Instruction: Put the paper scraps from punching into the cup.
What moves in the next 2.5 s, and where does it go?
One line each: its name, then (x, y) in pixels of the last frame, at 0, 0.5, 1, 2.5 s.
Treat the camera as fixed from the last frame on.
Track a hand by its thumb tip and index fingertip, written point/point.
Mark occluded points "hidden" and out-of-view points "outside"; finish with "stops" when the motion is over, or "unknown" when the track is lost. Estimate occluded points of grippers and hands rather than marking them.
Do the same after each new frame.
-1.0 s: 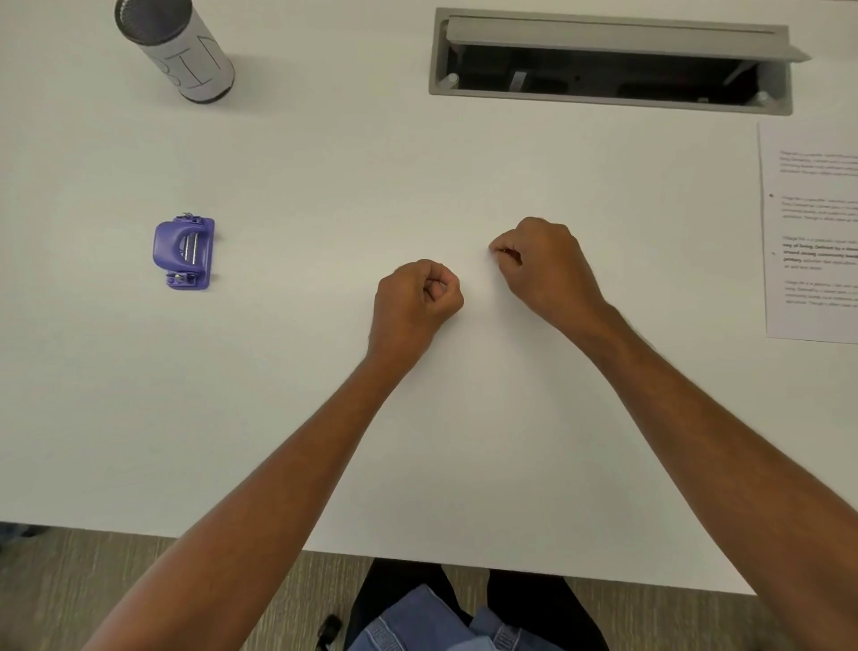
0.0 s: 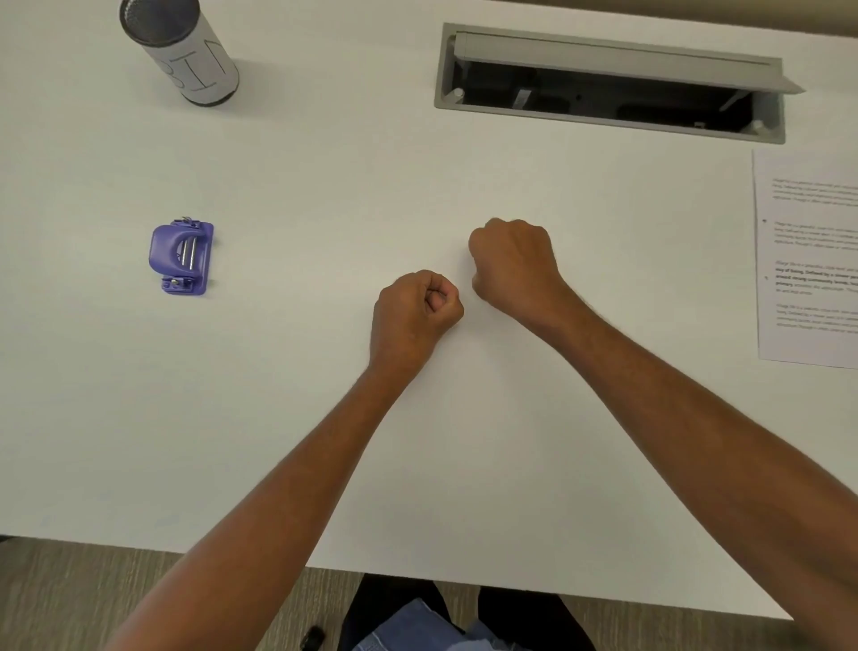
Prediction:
tiny white paper scraps: (437, 297) (426, 276) hidden hidden
tiny white paper scraps: (517, 250) (530, 241) (416, 191) outside
left hand: (446, 304)/(449, 306) (435, 277)/(439, 284) (360, 188)/(369, 203) outside/(134, 15)
right hand: (500, 267)/(496, 269) (531, 241)/(533, 243) (420, 188)/(419, 189) outside

